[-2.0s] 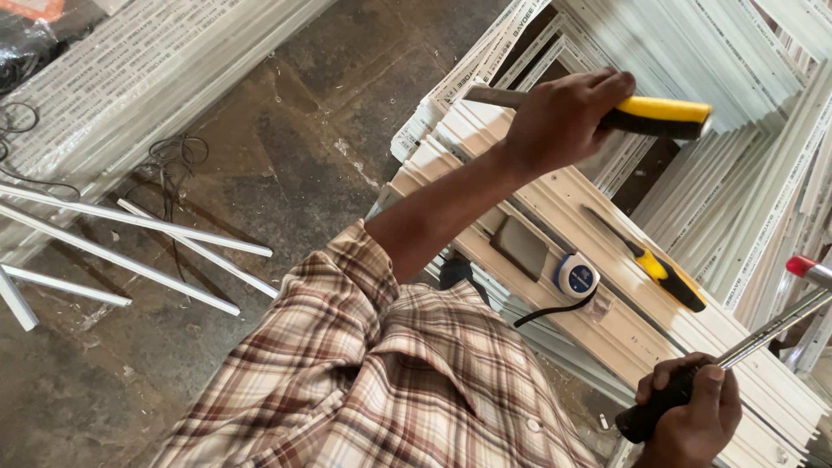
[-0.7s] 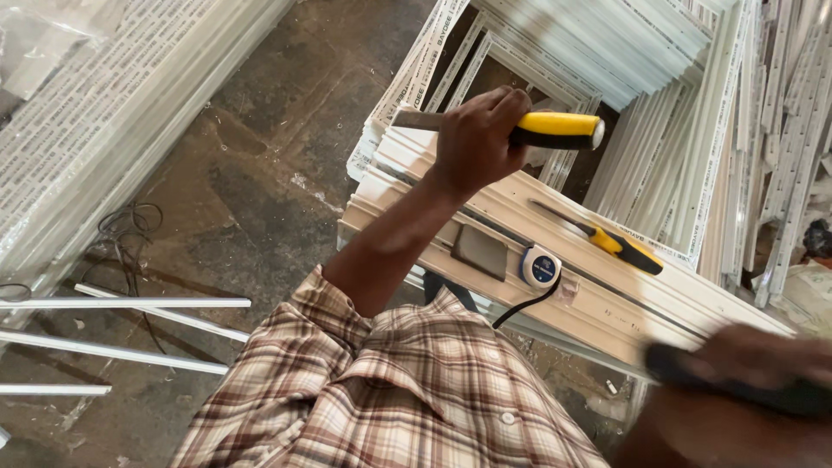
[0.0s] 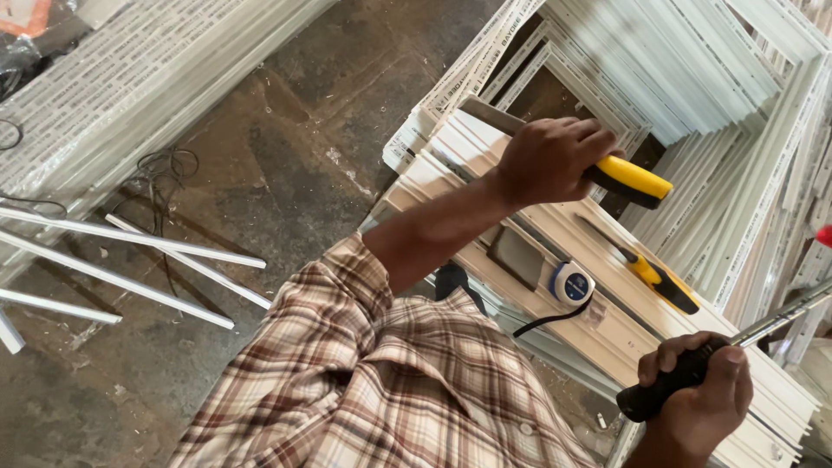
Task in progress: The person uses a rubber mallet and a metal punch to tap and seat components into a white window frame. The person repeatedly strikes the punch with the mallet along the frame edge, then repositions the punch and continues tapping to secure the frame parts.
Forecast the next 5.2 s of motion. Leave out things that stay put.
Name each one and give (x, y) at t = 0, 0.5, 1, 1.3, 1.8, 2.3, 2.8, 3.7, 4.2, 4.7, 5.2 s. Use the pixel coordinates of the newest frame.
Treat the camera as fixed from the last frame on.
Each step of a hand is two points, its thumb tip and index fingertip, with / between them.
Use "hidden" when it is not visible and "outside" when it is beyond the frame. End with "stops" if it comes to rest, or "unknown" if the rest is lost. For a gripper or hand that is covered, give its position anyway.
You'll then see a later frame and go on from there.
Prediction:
wide chisel with yellow and black handle: (568, 151) (573, 151) (572, 152) (566, 150) (552, 151) (557, 160) (561, 173) (563, 172) (561, 169) (561, 166) (548, 162)
red-tipped mallet with steel shaft and black grip: (750, 338) (743, 332) (731, 324) (679, 319) (627, 297) (695, 315) (702, 329) (690, 330) (686, 332) (637, 325) (677, 338)
left hand: (608, 160)/(609, 144) (606, 167)/(614, 143) (610, 165)/(616, 144) (603, 168)/(612, 141) (581, 158)/(585, 140) (604, 170)/(591, 158) (608, 187)/(597, 171) (616, 184)/(601, 170) (610, 182)/(600, 166) (605, 173)/(599, 159) (601, 160)/(574, 161)
right hand: (744, 352)/(693, 354) (739, 348)/(691, 349) (727, 339)/(683, 342) (680, 337)/(639, 337) (642, 324)/(597, 327) (677, 343)/(632, 324) (686, 360)/(638, 339) (675, 361)/(634, 340) (671, 361)/(627, 340) (637, 354)/(605, 336) (685, 380)/(632, 362)

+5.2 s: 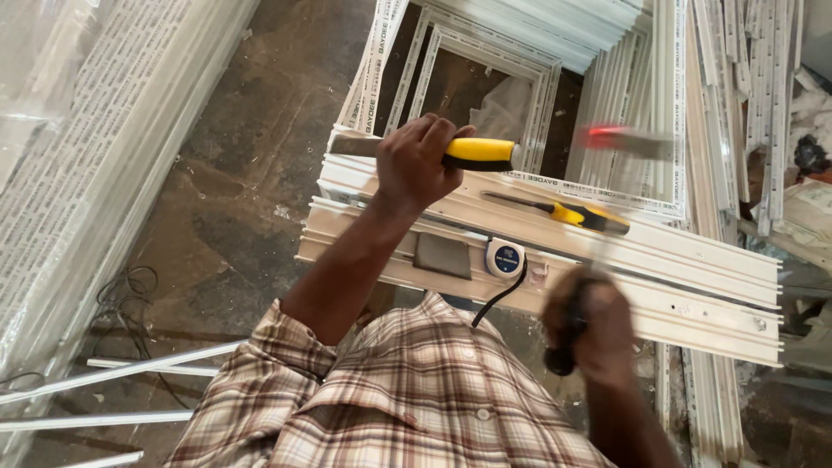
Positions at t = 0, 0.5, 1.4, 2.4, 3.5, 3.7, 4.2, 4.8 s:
wide chisel with yellow and black handle: (426, 151) (390, 126) (443, 146) (431, 141) (421, 132) (437, 146) (444, 146) (438, 132)
red-tipped mallet with steel shaft and black grip: (595, 257) (595, 244) (607, 251) (563, 258) (627, 234) (607, 246) (609, 249) (598, 254)
left hand: (469, 130)/(447, 140) (413, 114)/(417, 99) (484, 144)/(471, 131) (466, 131)/(459, 121) (457, 132)/(453, 113) (478, 145)/(469, 134) (487, 146)/(477, 132) (477, 129)/(464, 118)
right hand: (614, 292)/(571, 295) (590, 268)/(565, 281) (604, 269)/(577, 282) (568, 274)/(539, 286) (626, 258)/(597, 269) (610, 261)/(584, 273) (613, 263)/(586, 273) (601, 265)/(573, 281)

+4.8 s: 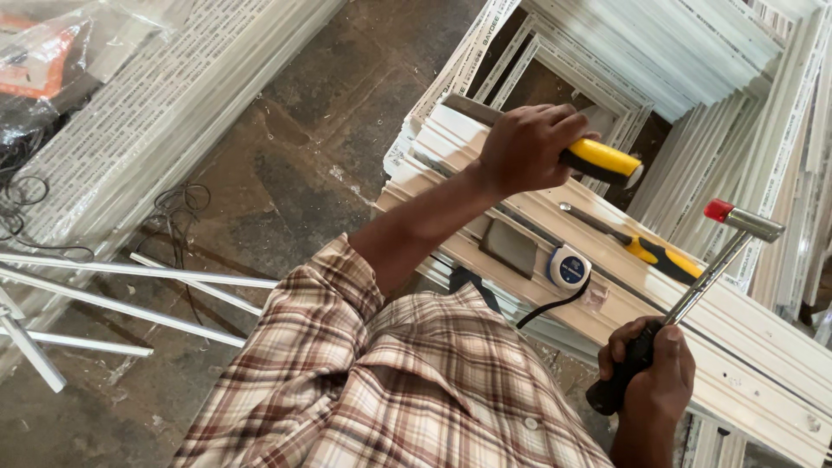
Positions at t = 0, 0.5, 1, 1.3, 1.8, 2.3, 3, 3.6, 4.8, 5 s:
wide chisel with yellow and black handle: (543, 138) (554, 113) (551, 105) (542, 106) (534, 117) (545, 131) (537, 170) (518, 270) (544, 176) (534, 166)
red-tipped mallet with steel shaft and black grip: (677, 312) (680, 312) (629, 310) outside (825, 342) (722, 306) (587, 295) (631, 340) (684, 249) (667, 272)
left hand: (585, 146)/(578, 132) (595, 113)/(590, 97) (576, 104)/(582, 79) (588, 95)/(569, 93) (588, 123)/(574, 108) (589, 139)/(582, 124) (584, 200)/(586, 182) (563, 298)/(570, 290) (584, 191)/(593, 168) (570, 181)/(579, 152)
right hand: (679, 324)/(638, 331) (681, 327)/(640, 331) (619, 332)/(610, 328) outside (797, 353)/(738, 342) (700, 331)/(667, 324) (588, 337)/(550, 331) (667, 385)/(687, 354) (669, 293)/(642, 297) (657, 313)/(631, 310)

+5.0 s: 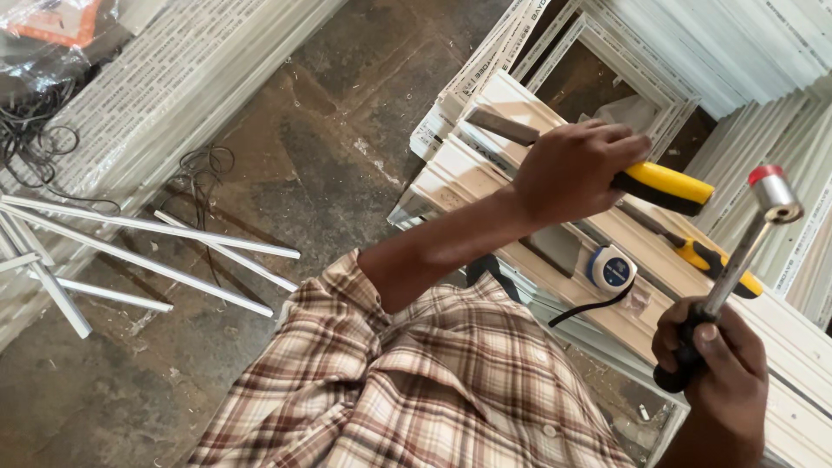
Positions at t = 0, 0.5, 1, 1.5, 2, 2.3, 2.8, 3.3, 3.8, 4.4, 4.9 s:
wide chisel with yellow and black handle: (591, 157) (587, 145) (579, 142) (574, 137) (611, 153) (595, 140) (590, 125) (543, 109) (536, 220) (524, 392) (585, 218)
red-tipped mallet with steel shaft and black grip: (727, 283) (726, 302) (777, 355) (685, 277) (786, 306) (742, 308) (716, 303) (691, 284) (763, 318) (742, 327) (757, 332)
left hand: (630, 177)/(646, 146) (623, 158)/(631, 124) (616, 151)/(618, 128) (595, 132)/(596, 122) (649, 171)/(662, 146) (633, 160)/(653, 124) (629, 134)/(641, 102) (583, 113)/(585, 103) outside outside (620, 232)/(631, 204)
right hand: (710, 325)/(679, 318) (709, 352)/(687, 326) (741, 382)/(690, 345) (711, 314)/(675, 329) (763, 321)/(721, 317) (725, 323)/(693, 325) (694, 317)/(669, 319) (685, 292)/(658, 305) (749, 322)/(709, 324) (734, 331)/(700, 332) (751, 338)/(717, 345)

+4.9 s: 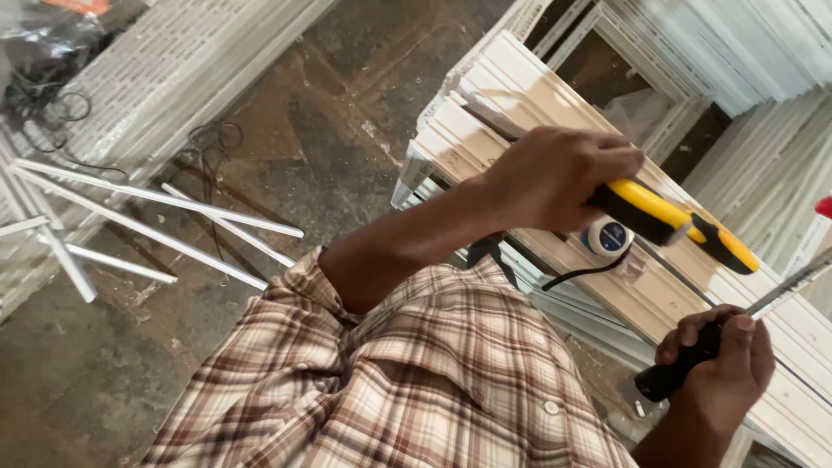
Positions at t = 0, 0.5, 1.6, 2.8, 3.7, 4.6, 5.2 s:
wide chisel with yellow and black handle: (585, 186) (557, 164) (563, 152) (604, 190) (572, 173) (562, 168) (550, 165)
red-tipped mallet with steel shaft and black grip: (755, 308) (753, 303) (707, 299) outside (794, 337) (733, 331) outside
left hand: (620, 201)/(632, 171) (603, 198)/(611, 160) (595, 174)/(588, 141) (639, 215)/(650, 189) (613, 195)/(620, 160) (594, 194)/(602, 163) (582, 194)/(590, 164)
right hand: (749, 315)/(714, 322) (751, 310)/(714, 321) (699, 321)/(661, 318) outside/(770, 366) (779, 347)/(724, 357) (719, 362)/(683, 345) outside/(787, 420)

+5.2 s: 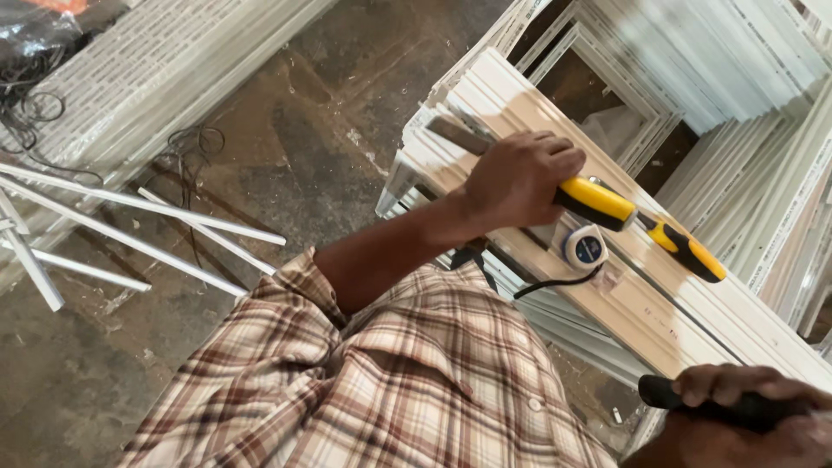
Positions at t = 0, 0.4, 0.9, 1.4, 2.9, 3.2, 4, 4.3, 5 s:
wide chisel with yellow and black handle: (533, 172) (532, 168) (530, 165) (531, 164) (555, 150) (560, 136) (557, 136) (560, 136) (543, 138)
red-tipped mallet with steel shaft and black grip: (799, 419) (745, 375) (788, 406) (723, 347) (729, 333) (713, 315) (676, 279) (813, 433) (634, 292)
left hand: (562, 199)/(570, 171) (559, 190)/(564, 167) (554, 197)/(563, 172) (556, 190)/(562, 166) (591, 163)/(592, 138) (596, 143)/(591, 119) (593, 134)/(581, 122) (604, 139)/(589, 132) (584, 148)/(581, 133)
right hand: (807, 435)/(749, 406) (736, 379)/(691, 367) (794, 414)/(743, 398) (716, 353)/(668, 345) (710, 352)/(669, 358) (686, 354)/(664, 343) (666, 344)/(658, 362) (785, 396)/(760, 402) (623, 342)/(610, 358)

